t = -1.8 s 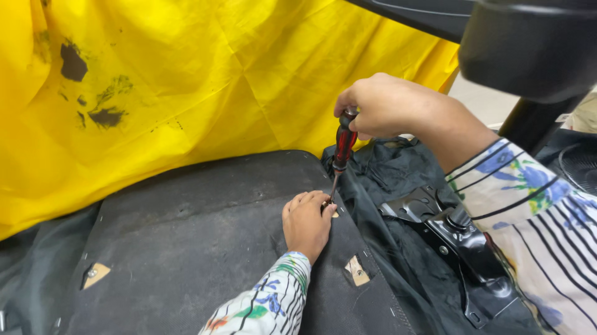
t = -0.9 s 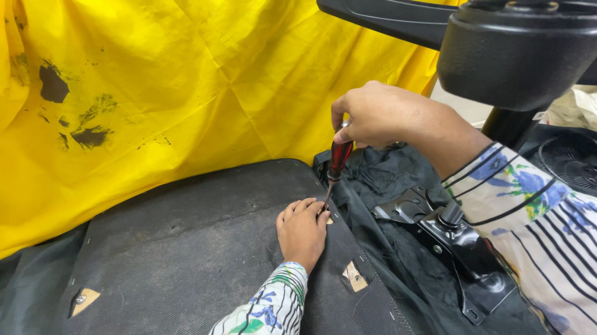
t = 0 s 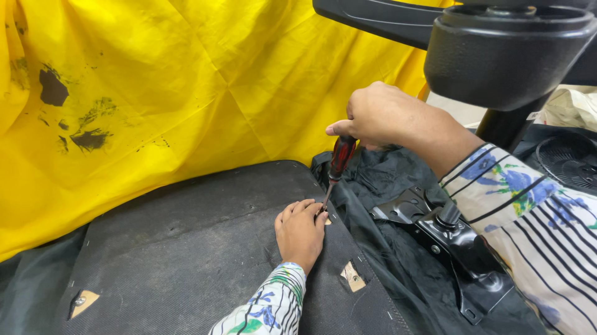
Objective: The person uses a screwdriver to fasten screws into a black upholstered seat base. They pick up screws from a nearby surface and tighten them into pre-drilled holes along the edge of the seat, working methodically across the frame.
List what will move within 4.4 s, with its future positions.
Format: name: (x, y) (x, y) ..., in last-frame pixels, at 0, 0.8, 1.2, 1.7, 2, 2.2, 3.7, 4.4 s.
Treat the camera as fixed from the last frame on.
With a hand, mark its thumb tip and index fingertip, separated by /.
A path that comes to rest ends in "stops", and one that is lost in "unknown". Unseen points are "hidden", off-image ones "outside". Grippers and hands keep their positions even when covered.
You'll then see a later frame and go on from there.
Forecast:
red and black screwdriver: (339, 164) (332, 165) (328, 166) (324, 162) (326, 162) (320, 162) (328, 162) (335, 159)
right hand: (329, 132)/(368, 142) (325, 131)/(361, 136) (336, 148)/(316, 129) (315, 131)/(343, 125) (326, 129)/(328, 123) (327, 136)/(318, 122) (321, 130)/(349, 128) (346, 135)/(340, 115)

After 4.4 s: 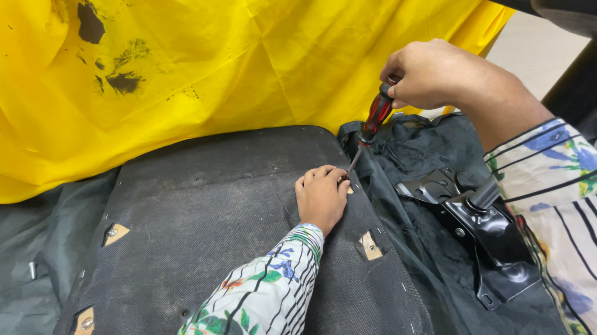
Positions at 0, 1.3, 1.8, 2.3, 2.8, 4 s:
red and black screwdriver: (373, 126) (363, 126) (366, 126) (367, 131) (361, 128) (370, 135)
right hand: (390, 100)/(385, 76) (376, 93)/(372, 87) (376, 99)/(367, 80) (372, 91)/(406, 102) (369, 96)/(378, 87) (387, 125)/(374, 103)

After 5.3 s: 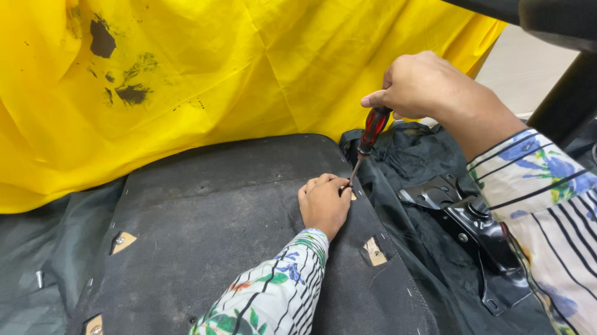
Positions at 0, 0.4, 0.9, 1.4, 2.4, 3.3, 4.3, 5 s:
right hand: (368, 104)/(398, 102) (376, 107)/(381, 99) (378, 121)/(360, 104) (370, 108)/(399, 109) (377, 124)/(363, 107) (379, 108)/(406, 112) (373, 115)/(369, 98) (382, 113)/(382, 93)

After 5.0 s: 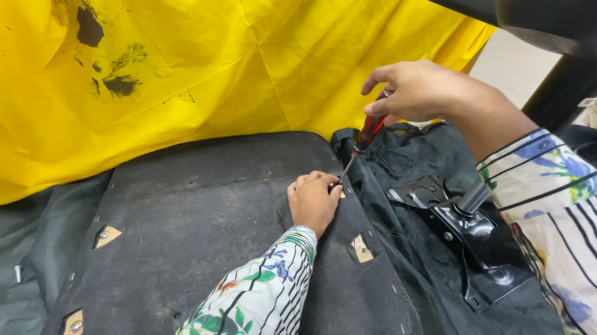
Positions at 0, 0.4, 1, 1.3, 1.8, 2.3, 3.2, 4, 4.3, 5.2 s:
left hand: (341, 187)/(338, 183) (342, 188)/(339, 182) (341, 187)/(338, 183) (341, 187)/(338, 183) (340, 187)/(336, 182) (350, 193)/(329, 168) stops
right hand: (373, 113)/(374, 93) (366, 106)/(381, 102) (367, 114)/(364, 105) (360, 110)/(370, 100) (362, 108)/(372, 102) (358, 109)/(369, 104) (361, 123)/(369, 112) (364, 139)/(359, 114) (359, 140)/(364, 119) (370, 132)/(373, 112)

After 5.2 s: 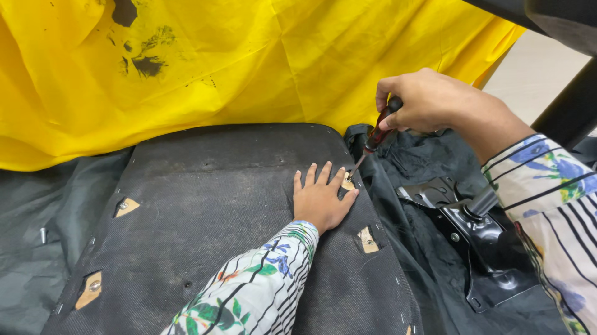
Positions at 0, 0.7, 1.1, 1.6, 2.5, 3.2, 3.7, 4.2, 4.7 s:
left hand: (355, 191)/(341, 168) (356, 192)/(345, 169) (356, 183)/(351, 181) stops
right hand: (384, 129)/(389, 109) (381, 120)/(394, 95) (373, 126)/(378, 89) (377, 117)/(378, 94) (378, 112)/(382, 92) (382, 109)/(386, 98) (375, 106)/(398, 104) (382, 106)/(408, 107) (383, 105)/(410, 110)

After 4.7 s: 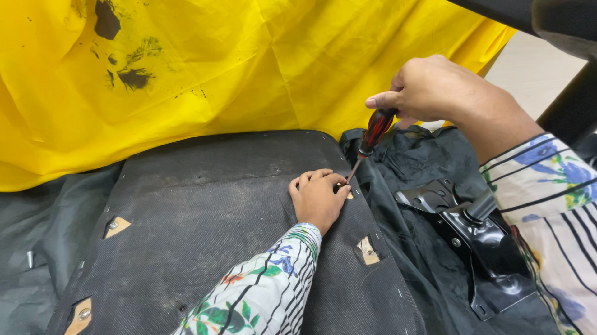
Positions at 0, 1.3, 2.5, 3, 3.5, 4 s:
right hand: (376, 109)/(403, 113) (376, 110)/(403, 109) (378, 110)/(393, 102) (376, 108)/(386, 104) (368, 106)/(394, 103) (365, 96)/(386, 93)

